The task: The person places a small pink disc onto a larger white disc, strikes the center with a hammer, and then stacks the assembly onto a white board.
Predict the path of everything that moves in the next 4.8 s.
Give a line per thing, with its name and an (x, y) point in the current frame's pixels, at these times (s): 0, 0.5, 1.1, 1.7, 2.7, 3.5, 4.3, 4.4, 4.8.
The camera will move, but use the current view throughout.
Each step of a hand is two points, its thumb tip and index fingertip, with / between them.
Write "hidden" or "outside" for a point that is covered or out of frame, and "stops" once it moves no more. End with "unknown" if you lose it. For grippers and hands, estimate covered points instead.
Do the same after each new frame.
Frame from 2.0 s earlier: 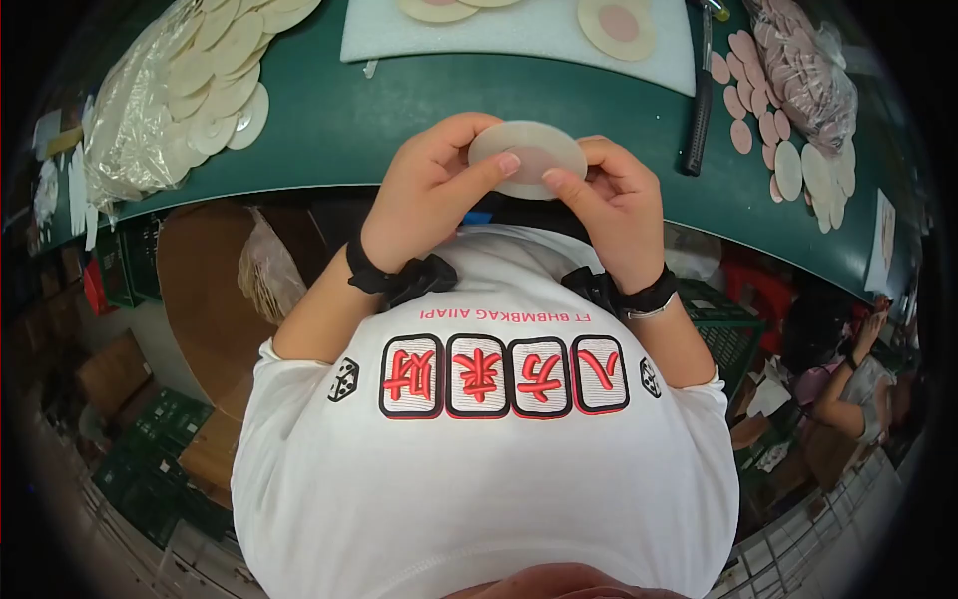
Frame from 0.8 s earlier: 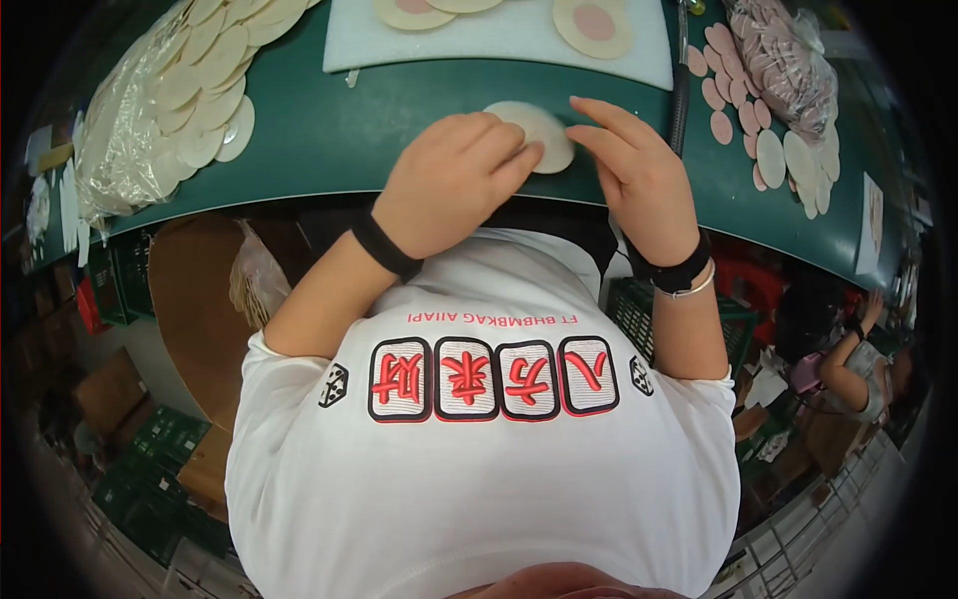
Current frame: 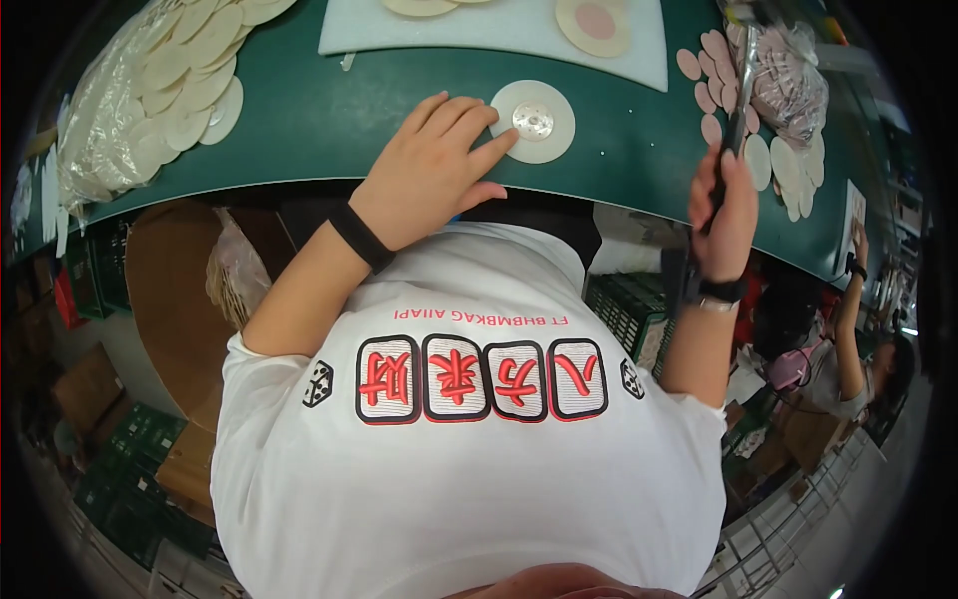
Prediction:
white disc with pink center: (531, 121) (533, 120) (520, 109) (503, 126) (510, 124) stops
hammer with black grip: (738, 120) (630, 176) (610, 166) (577, 186) (605, 166) (599, 169) (562, 161) (559, 163) (568, 169)
left hand: (493, 187)/(511, 131) (536, 184)/(549, 147) (527, 194)/(539, 153) (493, 219)/(502, 167) (480, 218)/(495, 161) stops
right hand: (727, 157)/(706, 153) (627, 237)/(612, 260) (610, 239)/(603, 232) (605, 253)/(612, 242) (613, 243)/(619, 229) (607, 235)/(615, 219) stops

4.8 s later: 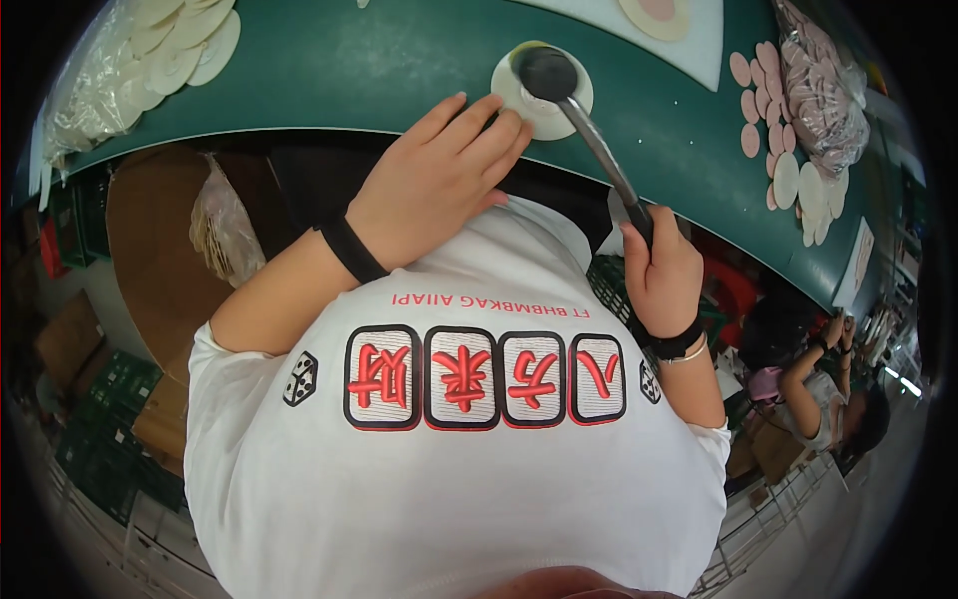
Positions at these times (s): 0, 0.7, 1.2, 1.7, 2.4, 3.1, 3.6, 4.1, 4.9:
white disc with pink center: (542, 94) (538, 92) (535, 90) (537, 89) (544, 89) (530, 86) (528, 97) (556, 100) (632, 29)
hammer with black grip: (603, 154) (616, 146) (615, 159) (617, 173) (644, 176) (595, 181) (648, 162) (742, 108) (732, 89)
right hand: (624, 222)/(637, 211) (637, 217)/(648, 209) (638, 234)/(650, 227) (631, 248)/(645, 245) (634, 244)/(642, 247) (614, 251)/(627, 248) (645, 243)/(659, 235) (708, 163)/(737, 142) (759, 573)/(753, 541)

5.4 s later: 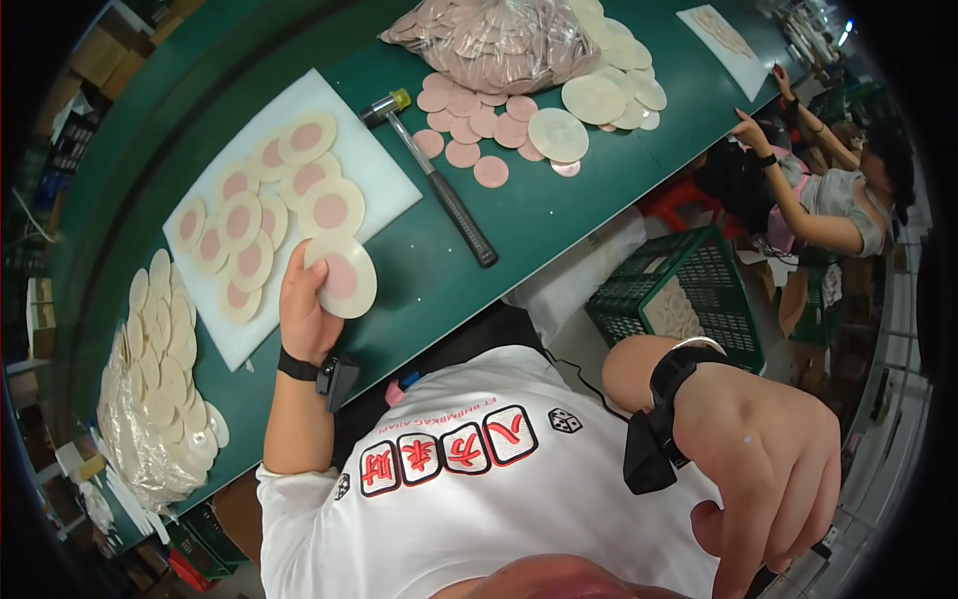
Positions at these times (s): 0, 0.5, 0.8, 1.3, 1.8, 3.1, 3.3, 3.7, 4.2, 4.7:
white disc with pink center: (340, 276) (360, 277) (360, 281) (355, 270) (351, 266) (403, 257) (408, 245) (275, 193) (243, 209) (243, 209)
left hand: (317, 263)/(327, 235) (331, 273)/(342, 239) (332, 279)/(348, 242) (322, 266)/(347, 238) (318, 262)/(344, 235) (384, 247)/(395, 229) (391, 242)/(398, 225) (274, 215)/(276, 189) (314, 258)/(294, 224) (206, 355)/(187, 345)
right hand: (781, 558)/(772, 506) (530, 221)/(541, 226) (510, 216)/(523, 224) (499, 219)/(516, 228) (494, 219)/(514, 228) (534, 190)/(544, 203) (543, 184)/(550, 196) (551, 178)/(556, 191) (548, 184)/(554, 196) (534, 189)/(542, 198)

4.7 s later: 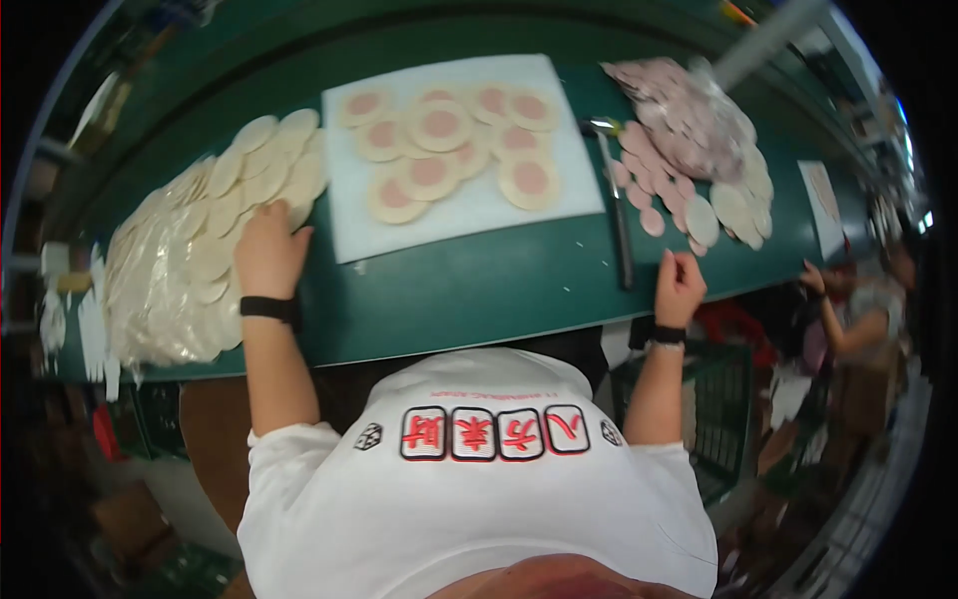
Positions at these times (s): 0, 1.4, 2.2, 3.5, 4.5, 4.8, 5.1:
large white disc: hidden (498, 219) (504, 220) (508, 247) (514, 258) stops
small pink disc: hidden (668, 218) (509, 233) hidden hidden hidden hidden
left hand: (302, 232)/(286, 211) (486, 219)/(484, 185) (491, 234)/(496, 210) (491, 257)/(496, 237) (491, 270)/(508, 245) stops
right hand: (668, 253)/(669, 263) (655, 237)/(660, 217) (518, 247)/(525, 233) (529, 262)/(538, 250) (540, 270)/(545, 254) (535, 272)/(541, 255) (535, 274)/(542, 263)

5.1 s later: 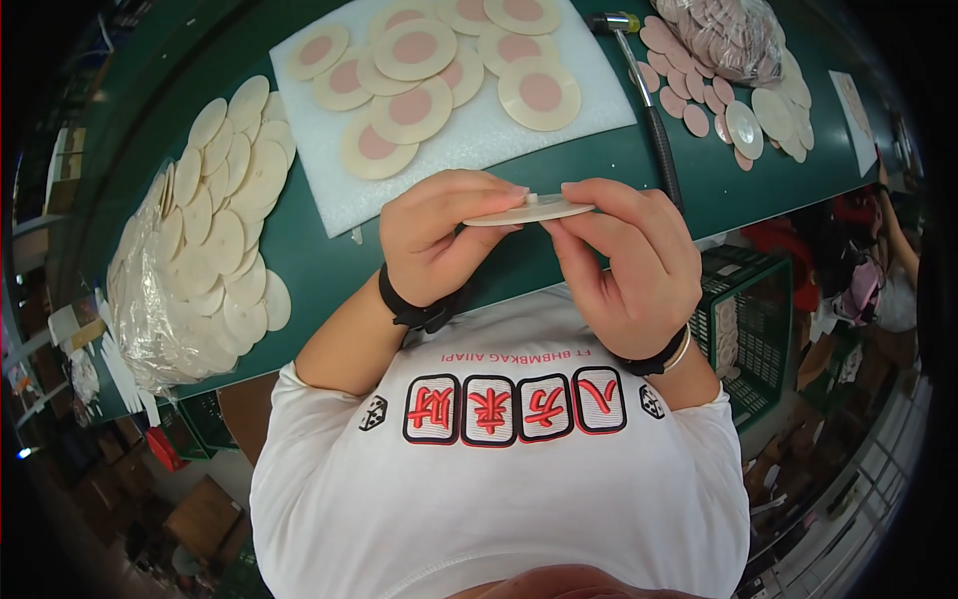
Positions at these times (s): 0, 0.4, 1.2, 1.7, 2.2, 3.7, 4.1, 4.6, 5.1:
large white disc: (530, 213) (530, 216) (530, 232) (532, 244) (538, 253) (540, 231) (530, 220) (544, 210) (548, 220)
left hand: (507, 221)/(521, 194) (510, 226)/(524, 200) (512, 238)/(523, 214) (511, 245)/(526, 223) (511, 252)/(529, 232) (510, 240)/(525, 221) (512, 235)/(514, 215) (526, 211)/(527, 199) (533, 220)/(531, 207)
right hand: (564, 223)/(573, 213) (561, 226)/(584, 208) (556, 242)/(580, 224) (568, 256)/(588, 241) (576, 259)/(586, 243) (573, 239)/(593, 229) (560, 221)/(575, 203) (557, 211)/(555, 197) (557, 220)/(554, 209)

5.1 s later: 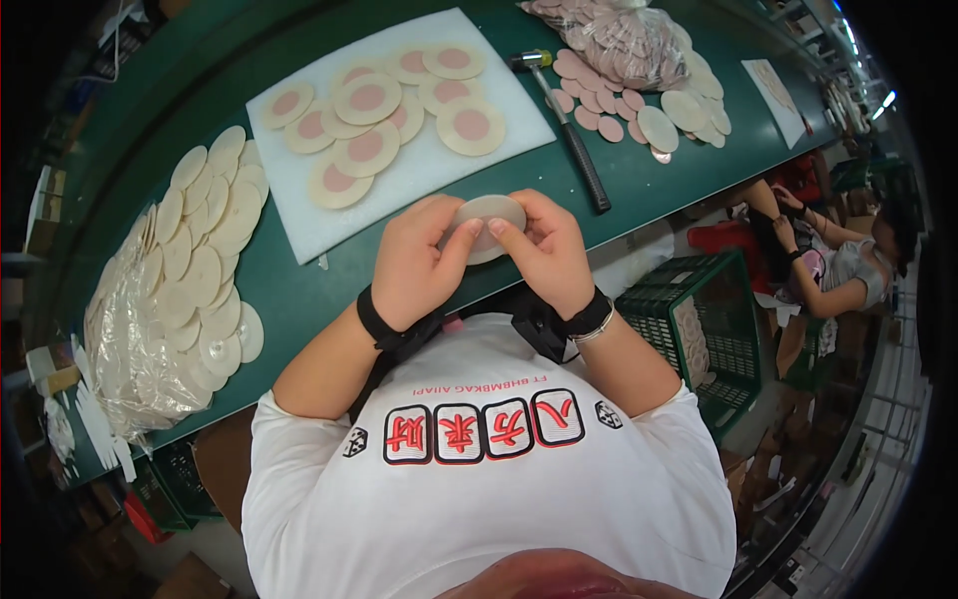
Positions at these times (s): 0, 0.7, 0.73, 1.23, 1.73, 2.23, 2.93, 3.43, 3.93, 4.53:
hammer with black grip: (566, 124) (566, 124) (566, 124) (582, 111) (542, 286) (539, 290) (535, 292) (542, 284) (534, 280) (516, 294)
large white disc: (485, 228) (483, 285) (478, 282) (453, 268) (452, 266) (454, 266) (454, 266) (457, 264) (455, 266) (450, 269)
left hand: (472, 227)/(469, 218) (469, 298)/(479, 286) (463, 300)/(474, 286) (440, 314)/(447, 285) (465, 318)/(455, 280) (464, 319)/(456, 281) (464, 321)/(455, 285) (454, 320)/(449, 283) (450, 319)/(449, 284) (444, 323)/(441, 285)
right hand: (494, 227)/(490, 220) (556, 253)/(559, 223) (571, 233)/(576, 203) (594, 160)/(595, 149) (582, 334)/(577, 327) (574, 342)/(579, 328) (576, 335)/(583, 327) (573, 331)/(578, 324) (564, 334)/(573, 322) (552, 339)/(558, 331)

